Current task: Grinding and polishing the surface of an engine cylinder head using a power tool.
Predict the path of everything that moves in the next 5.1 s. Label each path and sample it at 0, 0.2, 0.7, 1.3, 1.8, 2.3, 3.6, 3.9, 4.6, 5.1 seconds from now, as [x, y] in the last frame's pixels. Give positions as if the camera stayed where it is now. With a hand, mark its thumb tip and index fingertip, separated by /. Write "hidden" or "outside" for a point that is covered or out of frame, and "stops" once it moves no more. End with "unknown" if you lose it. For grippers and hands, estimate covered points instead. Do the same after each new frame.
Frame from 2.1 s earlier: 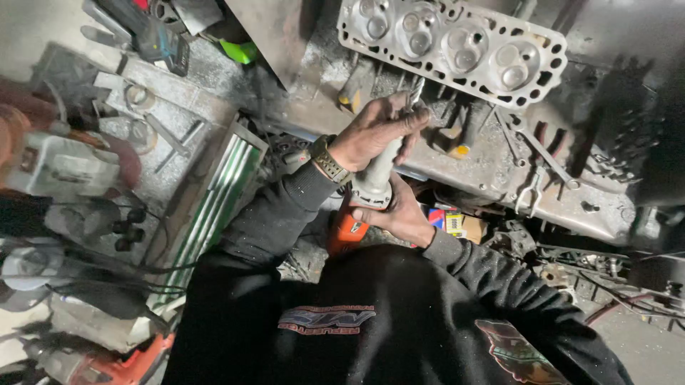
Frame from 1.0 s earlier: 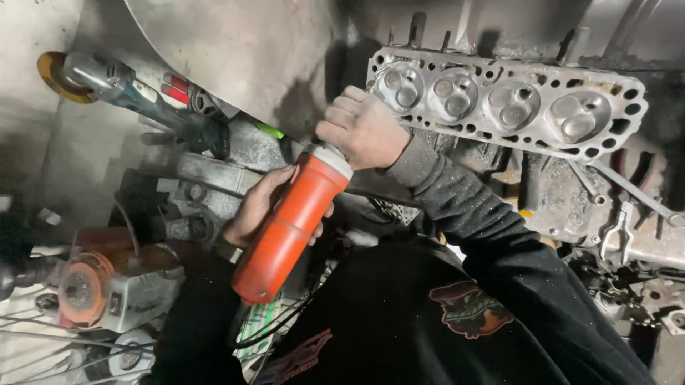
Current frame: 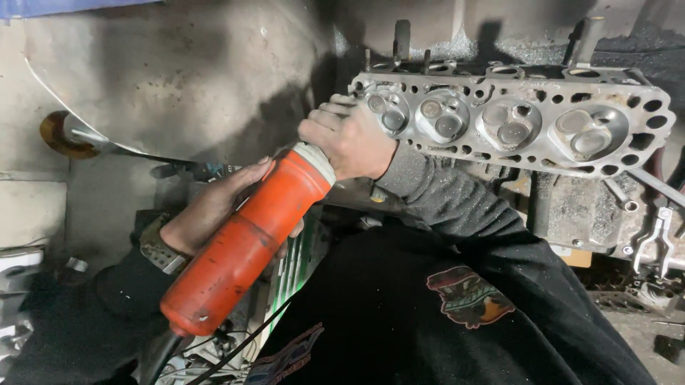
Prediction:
orange electric die grinder: [272, 212] [271, 212] [275, 213] [270, 211] [274, 211] [273, 211] [287, 214] [288, 218] [284, 218] [275, 205]
left hand: [265, 158]/[300, 198] [263, 160]/[298, 197] [266, 165]/[297, 200] [261, 163]/[293, 184] [268, 163]/[299, 196] [263, 162]/[294, 174] [279, 168]/[306, 200] [279, 173]/[308, 207] [276, 170]/[308, 214] [265, 166]/[289, 145]
right hand: [306, 161]/[311, 135] [307, 162]/[310, 135] [309, 160]/[309, 136] [308, 169]/[309, 135] [312, 164]/[314, 136] [311, 164]/[314, 135] [320, 168]/[321, 141] [323, 170]/[323, 144] [318, 173]/[319, 142] [310, 155]/[325, 130]

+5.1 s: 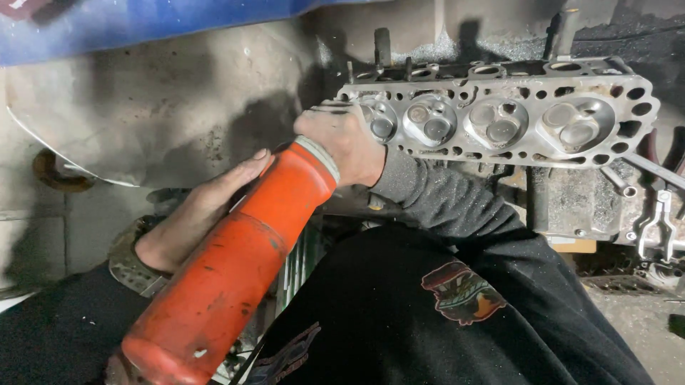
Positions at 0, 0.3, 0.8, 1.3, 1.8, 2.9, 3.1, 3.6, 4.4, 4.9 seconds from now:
orange electric die grinder: [262, 221] [269, 233] [269, 232] [277, 244] [267, 234] [299, 240] [296, 236] [293, 247] [290, 259] [287, 244]
left hand: [249, 183]/[273, 160] [243, 197]/[273, 192] [245, 194]/[274, 181] [252, 203]/[285, 205] [256, 232]/[264, 187] [275, 203]/[316, 239] [275, 203]/[316, 235] [270, 207]/[316, 240] [267, 222]/[311, 243] [264, 203]/[312, 230]
right hand: [295, 168]/[308, 142] [296, 183]/[298, 159] [298, 185]/[301, 154] [302, 190]/[300, 163] [300, 188]/[302, 155] [326, 192]/[306, 166] [324, 191]/[306, 164] [320, 198]/[304, 170] [329, 196]/[304, 172] [317, 191]/[309, 164]

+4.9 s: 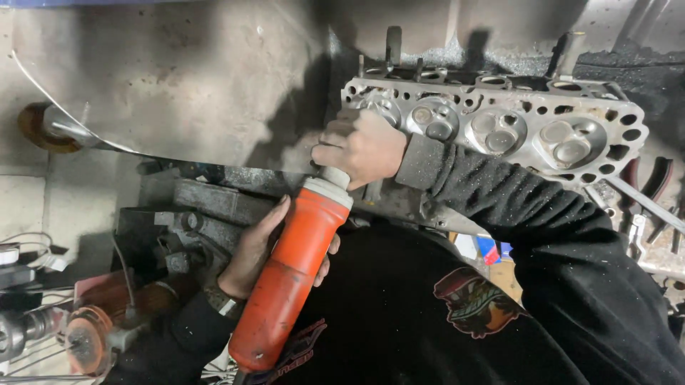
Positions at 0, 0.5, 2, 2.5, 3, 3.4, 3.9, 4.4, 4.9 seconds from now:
orange electric die grinder: [306, 236] [309, 241] [311, 241] [312, 244] [309, 241] [310, 242] [327, 243] [347, 229] [349, 231]
left hand: [284, 196]/[333, 224] [287, 198]/[334, 223] [290, 203]/[335, 232] [292, 206]/[338, 233] [288, 205]/[332, 231] [289, 204]/[334, 231] [303, 208]/[345, 236] [328, 197]/[362, 227] [333, 201]/[367, 226]
right hand: [335, 181]/[329, 155] [340, 184]/[333, 157] [345, 190]/[332, 164] [353, 189]/[333, 163] [347, 190]/[329, 164] [337, 189]/[330, 164] [362, 179]/[350, 161] [381, 175]/[372, 156] [383, 176]/[378, 160]

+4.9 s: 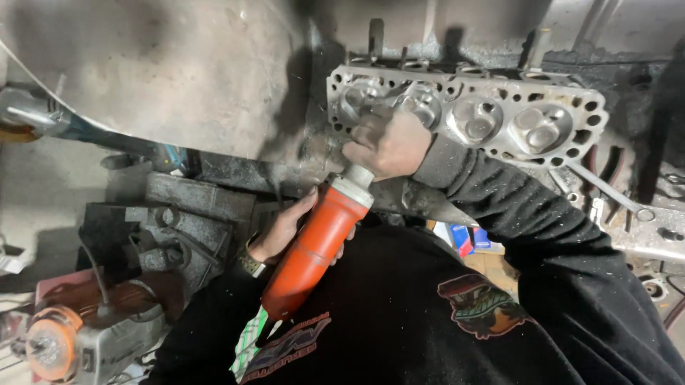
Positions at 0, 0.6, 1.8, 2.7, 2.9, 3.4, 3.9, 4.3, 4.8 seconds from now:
orange electric die grinder: [330, 220] [331, 218] [333, 221] [328, 222] [329, 220] [325, 221] [315, 220] [311, 216] [309, 219]
left hand: [312, 190]/[348, 215] [312, 185]/[351, 214] [316, 184]/[353, 216] [310, 184]/[349, 215] [310, 182]/[350, 215] [306, 185]/[345, 214] [295, 184]/[335, 217] [290, 178]/[330, 214] [292, 177]/[333, 214]
right hand: [364, 164]/[359, 147] [371, 154]/[364, 142] [378, 161]/[368, 142] [372, 166]/[363, 140] [370, 165]/[359, 139] [365, 144]/[355, 139] [358, 169]/[340, 144] [350, 159]/[343, 138] [346, 170]/[341, 140]

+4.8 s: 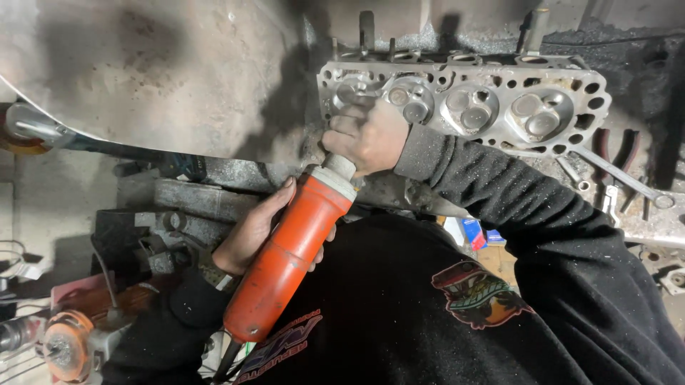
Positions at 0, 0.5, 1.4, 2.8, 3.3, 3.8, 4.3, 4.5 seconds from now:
orange electric die grinder: [306, 219] [313, 222] [312, 224] [282, 204] [292, 212] [291, 203] [299, 211] [302, 215]
left hand: [287, 178]/[330, 213] [291, 187]/[330, 221] [287, 185]/[330, 215] [273, 158]/[304, 202] [279, 163]/[314, 209] [281, 158]/[321, 205] [288, 165]/[323, 205] [284, 170]/[320, 211]
right hand: [342, 170]/[336, 140] [349, 157]/[345, 143] [354, 168]/[338, 144] [346, 163]/[328, 128] [331, 166]/[331, 132] [340, 161]/[334, 131] [338, 162]/[338, 135] [339, 162]/[339, 136]

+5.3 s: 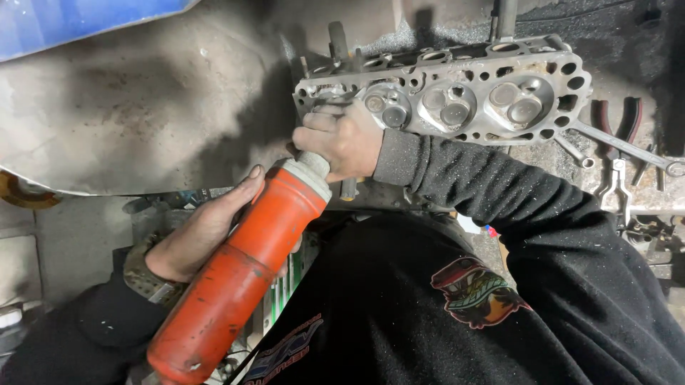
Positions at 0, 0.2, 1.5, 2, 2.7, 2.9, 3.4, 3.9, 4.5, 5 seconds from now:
orange electric die grinder: [268, 228] [264, 225] [307, 231] [313, 219] [315, 214] [312, 216] stops
left hand: [256, 174]/[295, 206] [257, 170]/[294, 208] [280, 201]/[315, 235] [291, 205]/[294, 219] [296, 203]/[306, 203] [294, 203]/[305, 197] [293, 205]/[302, 211] [294, 204]/[302, 210] [294, 202]/[306, 201] [293, 202]/[306, 198]
right hand: [309, 172]/[308, 142] [308, 169]/[309, 141] [332, 174]/[331, 163] [334, 172]/[331, 166] [331, 167]/[327, 164] stops

